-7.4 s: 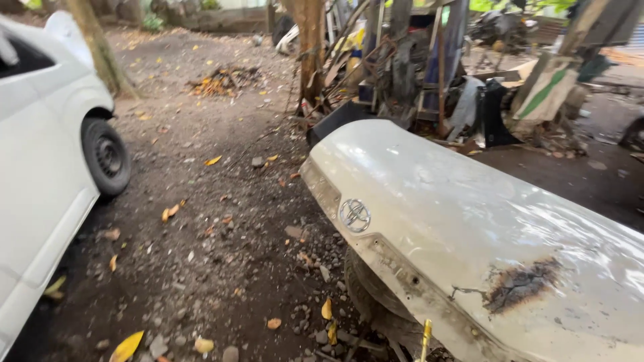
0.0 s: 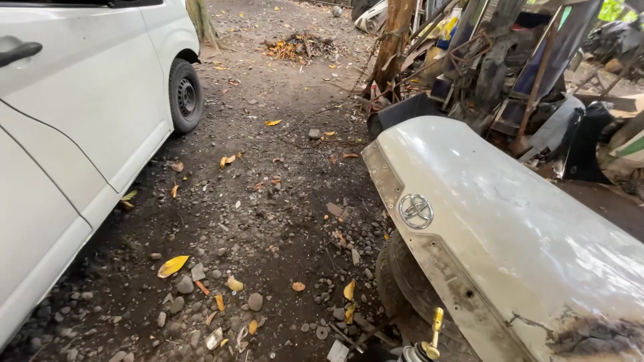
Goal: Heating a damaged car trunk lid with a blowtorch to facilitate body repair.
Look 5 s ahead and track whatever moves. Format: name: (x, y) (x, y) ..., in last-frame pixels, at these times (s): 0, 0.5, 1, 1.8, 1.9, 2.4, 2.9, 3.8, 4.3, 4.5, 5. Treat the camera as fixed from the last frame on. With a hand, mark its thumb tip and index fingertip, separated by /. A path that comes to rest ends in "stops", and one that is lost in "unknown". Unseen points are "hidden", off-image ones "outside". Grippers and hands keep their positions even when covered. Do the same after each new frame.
butane canister blowtorch with brass nozzle: hidden hidden (436, 346) outside outside outside outside outside outside outside outside

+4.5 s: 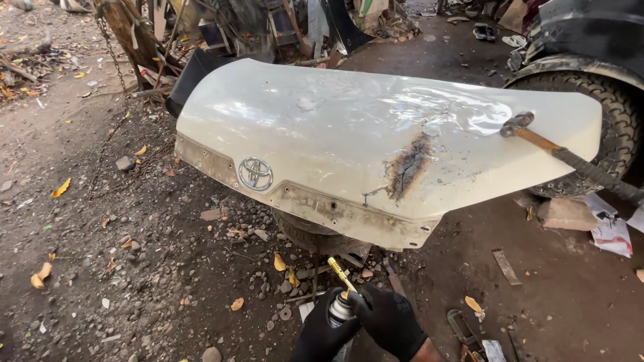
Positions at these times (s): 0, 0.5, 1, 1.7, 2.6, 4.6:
butane canister blowtorch with brass nozzle: (340, 310) (342, 313) (325, 355) (328, 360) (331, 360) (327, 340)
small blue lighter: hidden hidden (372, 285) (347, 300) (349, 299) hidden
left hand: (360, 318)/(352, 297) (360, 324)/(347, 297) (337, 347)/(332, 308) outside/(340, 330) outside/(342, 333) (341, 346)/(336, 308)
right hand: (355, 306)/(355, 300) (349, 304)/(362, 309) (374, 287)/(363, 280) (343, 278)/(329, 286) (345, 277)/(329, 284) outside

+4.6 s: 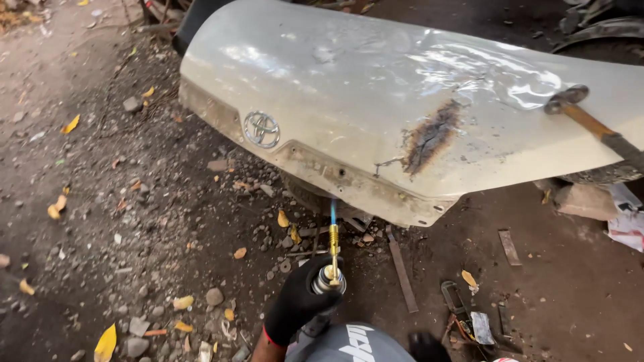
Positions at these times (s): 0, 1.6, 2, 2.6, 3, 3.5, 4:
butane canister blowtorch with brass nozzle: (325, 292) (402, 271) (418, 270) (394, 253) (400, 264) (418, 269) (347, 201)
right hand: (412, 342)/(408, 340) (388, 293)/(395, 259) (400, 284)/(410, 266) (380, 258)/(390, 239) (385, 272)/(402, 251) (391, 281)/(402, 255) (327, 230)/(332, 197)

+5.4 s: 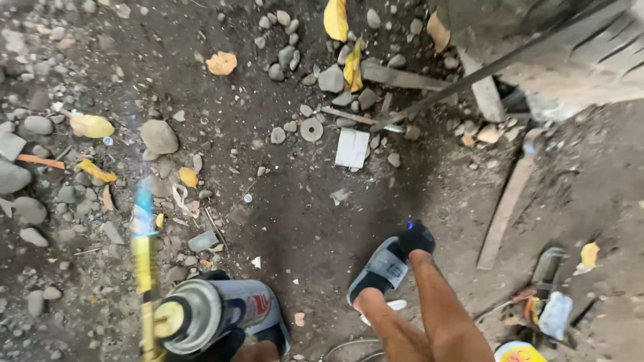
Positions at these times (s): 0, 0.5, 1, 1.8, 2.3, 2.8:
small blue lighter: (411, 225) outside hidden hidden hidden hidden
right hand: (402, 224)/(408, 226) outside unknown

